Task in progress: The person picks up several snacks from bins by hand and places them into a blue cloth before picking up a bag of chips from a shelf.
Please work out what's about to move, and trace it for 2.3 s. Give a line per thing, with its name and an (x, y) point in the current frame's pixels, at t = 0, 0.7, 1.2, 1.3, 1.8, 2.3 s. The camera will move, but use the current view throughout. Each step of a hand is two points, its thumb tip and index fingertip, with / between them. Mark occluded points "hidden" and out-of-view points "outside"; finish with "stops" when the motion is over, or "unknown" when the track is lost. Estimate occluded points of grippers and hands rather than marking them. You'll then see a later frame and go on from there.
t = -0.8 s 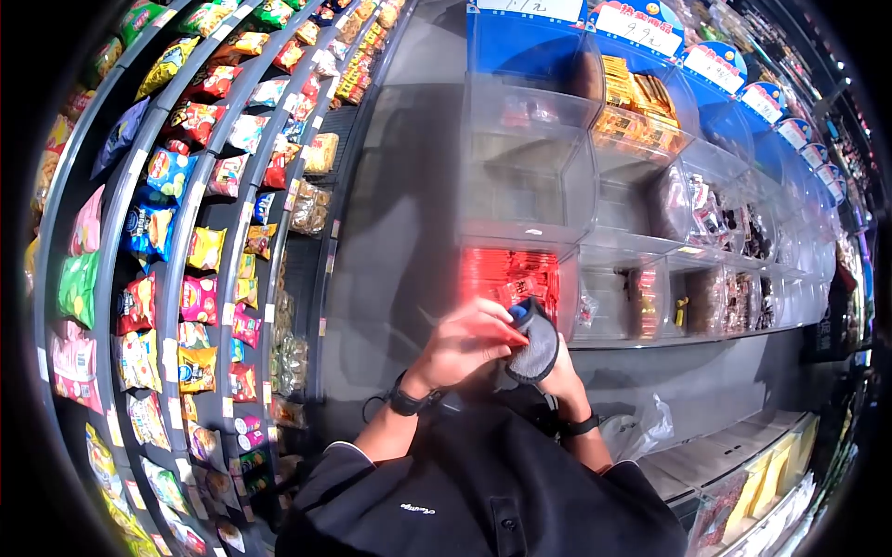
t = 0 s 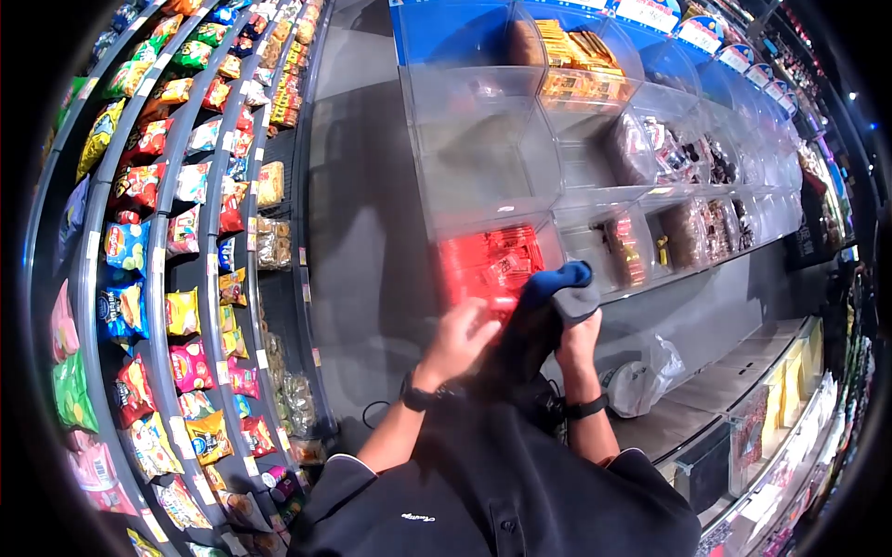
blue and gray cloth: (555, 298) (591, 264) (492, 263) (471, 281) (367, 355) (252, 418)
left hand: (494, 324)/(485, 314) (470, 291)/(471, 291) (417, 361)/(414, 352) (403, 388)/(398, 380) (268, 479)/(260, 478) (191, 521)/(192, 531)
right hand: (558, 298)/(563, 280) (632, 278)/(608, 251) (515, 285)/(503, 251) (495, 307)/(483, 268) (393, 374)/(380, 332) (272, 430)/(263, 417)

